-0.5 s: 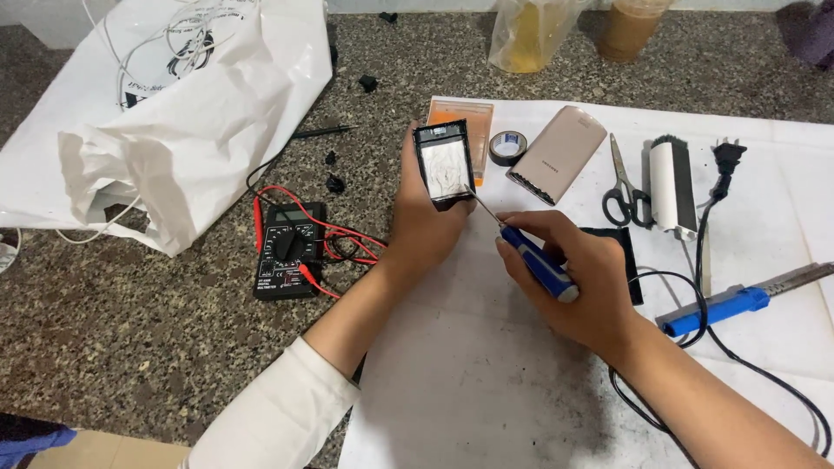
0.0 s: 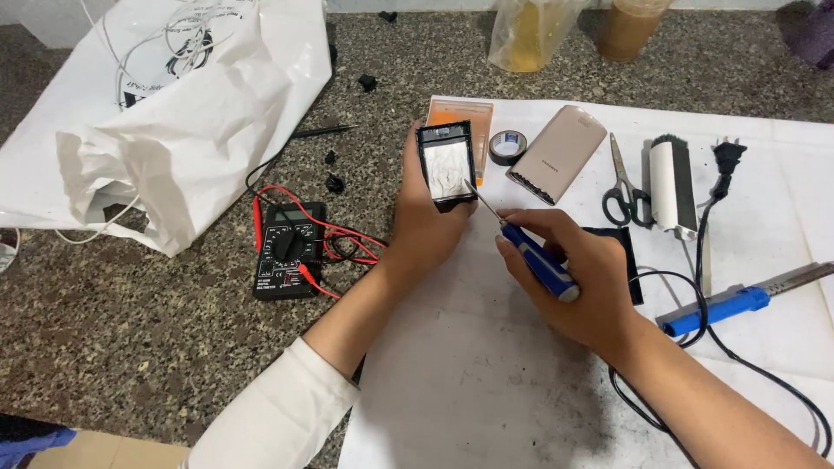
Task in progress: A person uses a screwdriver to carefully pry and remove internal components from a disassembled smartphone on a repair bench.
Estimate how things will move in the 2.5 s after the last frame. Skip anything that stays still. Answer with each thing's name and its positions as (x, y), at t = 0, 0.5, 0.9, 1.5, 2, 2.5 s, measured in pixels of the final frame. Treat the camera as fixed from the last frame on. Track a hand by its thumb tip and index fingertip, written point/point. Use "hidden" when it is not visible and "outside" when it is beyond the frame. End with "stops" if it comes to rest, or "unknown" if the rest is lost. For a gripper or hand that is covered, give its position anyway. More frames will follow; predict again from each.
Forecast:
left hand: (471, 191)/(417, 117) (480, 193)/(426, 112) (479, 189)/(427, 109) (479, 184)/(427, 109) (488, 197)/(438, 136) (482, 195)/(433, 131)

